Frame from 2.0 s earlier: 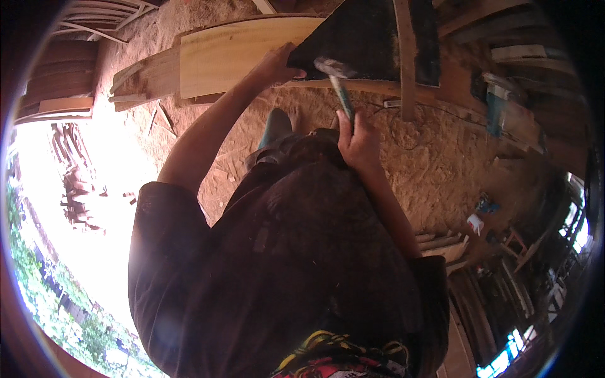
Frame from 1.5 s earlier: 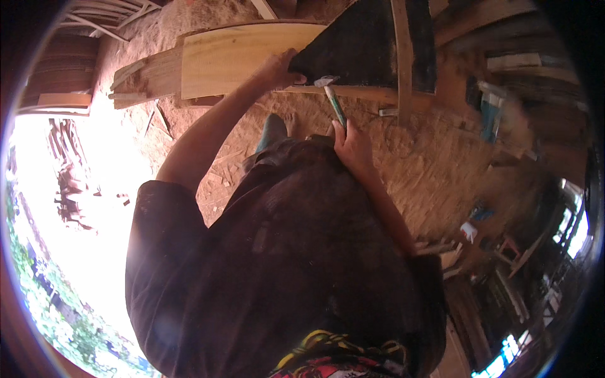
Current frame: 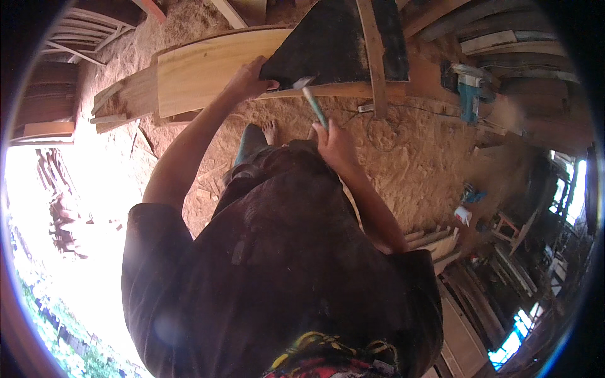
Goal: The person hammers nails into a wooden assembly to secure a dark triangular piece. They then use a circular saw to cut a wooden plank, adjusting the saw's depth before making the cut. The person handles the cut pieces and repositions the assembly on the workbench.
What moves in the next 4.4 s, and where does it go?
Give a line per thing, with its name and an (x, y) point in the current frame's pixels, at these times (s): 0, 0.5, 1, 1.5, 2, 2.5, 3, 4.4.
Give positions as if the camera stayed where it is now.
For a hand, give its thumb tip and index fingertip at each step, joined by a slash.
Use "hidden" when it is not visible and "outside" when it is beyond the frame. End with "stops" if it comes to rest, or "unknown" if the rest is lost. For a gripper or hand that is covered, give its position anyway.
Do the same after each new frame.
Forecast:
claw hammer with green handle: (313, 101) (372, 95) (369, 132) (352, 160) (358, 171) (338, 180) (313, 213) hidden
black triangular board with wooden strip: (340, 47) (336, 48) (319, 51) (311, 61) (355, 46) (431, 56) (438, 170) (444, 164)
left hand: (278, 85)/(268, 64) (275, 85)/(266, 61) (273, 114)/(263, 99) (276, 110)/(273, 105) (266, 114)/(261, 96) (320, 74)/(310, 44) (410, 163)/(408, 144) (371, 171)/(371, 156)
right hand: (316, 125)/(325, 126) (356, 112)/(362, 118) (353, 143)/(352, 156) (338, 172)/(340, 180) (345, 180)/(346, 186) (331, 188)/(326, 191) (307, 209)/(307, 208) (400, 197)/(382, 187)

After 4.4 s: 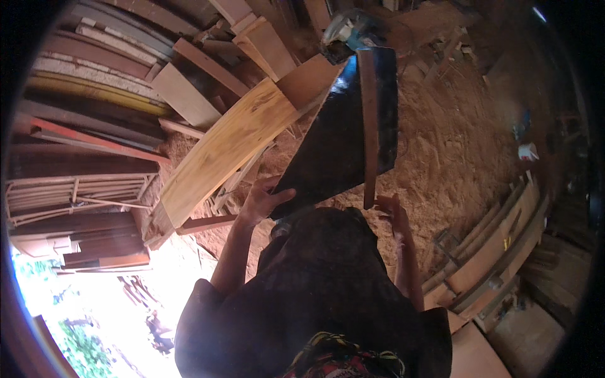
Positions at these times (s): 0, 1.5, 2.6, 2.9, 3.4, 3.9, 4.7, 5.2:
black triangular board with wooden strip: (348, 130) (246, 120) (242, 125) stops
teal circular saw: (352, 33) (352, 33) (352, 33) (352, 33) (352, 33) (356, 39) (278, 88) (260, 107)
left hand: (296, 192)/(295, 179) (256, 167)/(261, 172) (274, 154)/(282, 160) (266, 163)/(276, 167) (286, 195)/(290, 194) (301, 189)/(304, 191) (272, 187)/(274, 187) (294, 138)/(276, 125)
right hand: (394, 193)/(379, 195) (277, 163)/(286, 166) (337, 110)/(338, 115) (374, 42)/(376, 41) (386, 43)/(382, 36) (369, 38)/(362, 34) (282, 80)/(287, 76) (260, 119)/(268, 109)

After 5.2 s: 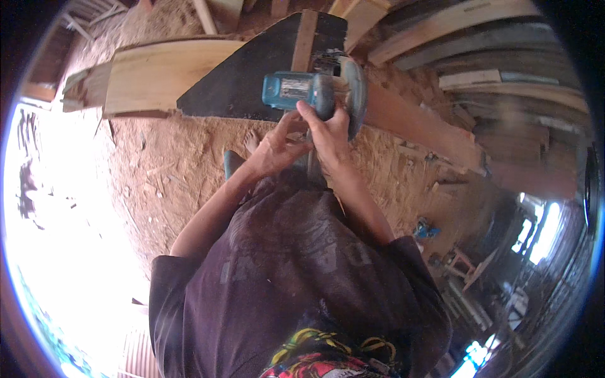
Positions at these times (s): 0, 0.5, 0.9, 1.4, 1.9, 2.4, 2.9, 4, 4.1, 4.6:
teal circular saw: (317, 94) (318, 97) (303, 89) (301, 90) (301, 77) (291, 82) (293, 80) (284, 82) (286, 81) (290, 83)
left hand: (309, 146)/(303, 113) (313, 128)/(309, 96) (297, 110)/(291, 95) (298, 104)/(298, 65) (315, 123)/(317, 121) (305, 118)/(314, 116) (297, 120)/(304, 115) (299, 116)/(311, 116) (297, 117)/(309, 115) (307, 116)/(319, 121)
right hand: (301, 101)/(313, 94) (290, 111)/(312, 94) (332, 142)/(332, 135) (312, 146)/(302, 144) (319, 140)/(307, 137) (313, 128)/(298, 128) (304, 124)/(308, 128) (305, 120)/(310, 121) (304, 121)/(314, 121) (293, 125)/(328, 123)

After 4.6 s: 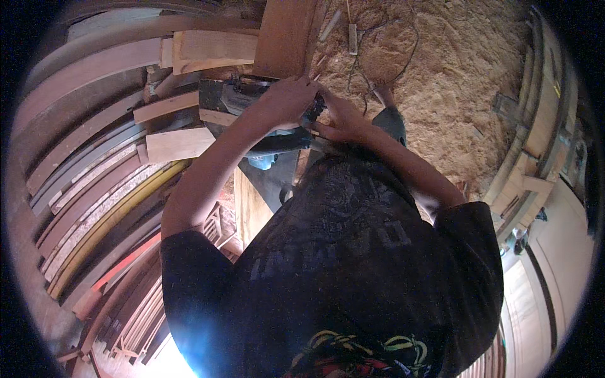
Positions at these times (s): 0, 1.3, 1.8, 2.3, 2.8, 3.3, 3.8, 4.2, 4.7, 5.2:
teal circular saw: (269, 123) (264, 123) (259, 113) (259, 111) (257, 111) (258, 113) (260, 109) (258, 106) (258, 103) (262, 99)
left hand: (303, 109)/(310, 93) (282, 125)/(302, 103) (283, 141)/(300, 119) (276, 152)/(297, 118) (258, 154)/(288, 116) (253, 142)/(288, 109) (270, 139)/(286, 110) (279, 146)/(286, 121) (281, 142)/(279, 125) (276, 147)/(274, 122)
right hand: (309, 126)/(313, 83) (313, 131)/(315, 87) (306, 138)/(303, 95) (303, 132)/(300, 95) (301, 137)/(299, 94) (301, 131)/(300, 88) (302, 129)/(302, 87) (301, 135)/(294, 96) (299, 139)/(288, 129) (301, 135)/(286, 123)

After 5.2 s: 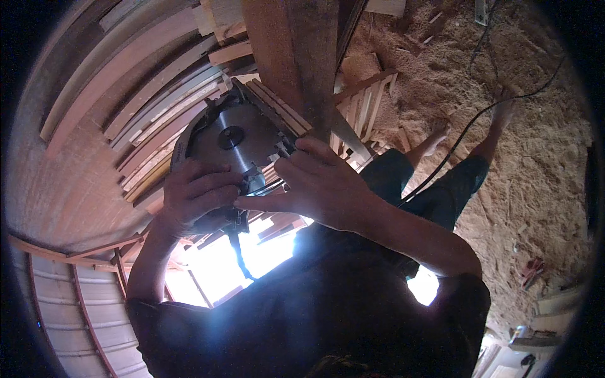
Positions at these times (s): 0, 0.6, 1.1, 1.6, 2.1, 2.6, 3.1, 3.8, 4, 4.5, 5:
teal circular saw: (233, 148) (232, 151) (230, 151) (231, 152) (230, 152) (230, 151) (231, 149) (245, 163) (244, 164) (246, 156) (238, 165)
left hand: (241, 213)/(234, 192) (233, 216)/(229, 198) (231, 216)/(226, 197) (224, 211)/(225, 193) (221, 211)/(223, 194) (223, 211)/(222, 195) (235, 195)/(240, 177) (261, 171)/(263, 154) (263, 172)/(262, 153) (266, 166)/(266, 149) (258, 174)/(262, 155)
right hand: (283, 198)/(242, 200) (272, 221)/(237, 202) (273, 221)/(235, 203) (272, 210)/(232, 202) (270, 209)/(226, 201) (274, 215)/(228, 202) (305, 181)/(246, 186) (318, 165)/(280, 159) (315, 162)/(278, 156) (314, 162)/(284, 152) (306, 166)/(260, 170)

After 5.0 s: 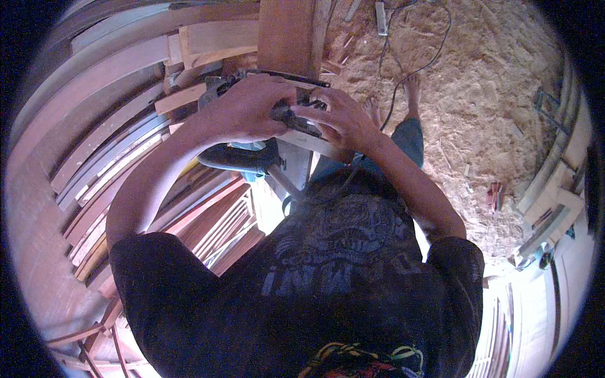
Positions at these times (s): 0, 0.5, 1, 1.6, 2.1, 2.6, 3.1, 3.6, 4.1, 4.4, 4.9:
teal circular saw: (257, 125) (258, 125) (256, 125) (257, 125) (258, 124) (256, 109) (252, 118) (254, 114) (252, 114) (251, 113) (258, 106)
left hand: (280, 126)/(285, 106) (278, 121)/(284, 104) (279, 118)/(285, 103) (281, 120)/(286, 104) (279, 119)/(287, 101) (268, 142)/(279, 116) (255, 170)/(266, 142) (255, 161)/(267, 139) (254, 163)/(264, 140) (256, 163)/(265, 139) (263, 160)/(267, 139)
right hand: (314, 119)/(289, 111) (314, 123)/(293, 112) (286, 124)/(300, 121) (289, 120)/(303, 118) (297, 128)/(307, 114) (310, 135)/(314, 122) (394, 135)/(394, 138) (396, 130)/(395, 133) (369, 116)/(369, 113) (371, 105)/(371, 96) (302, 150)/(285, 129)

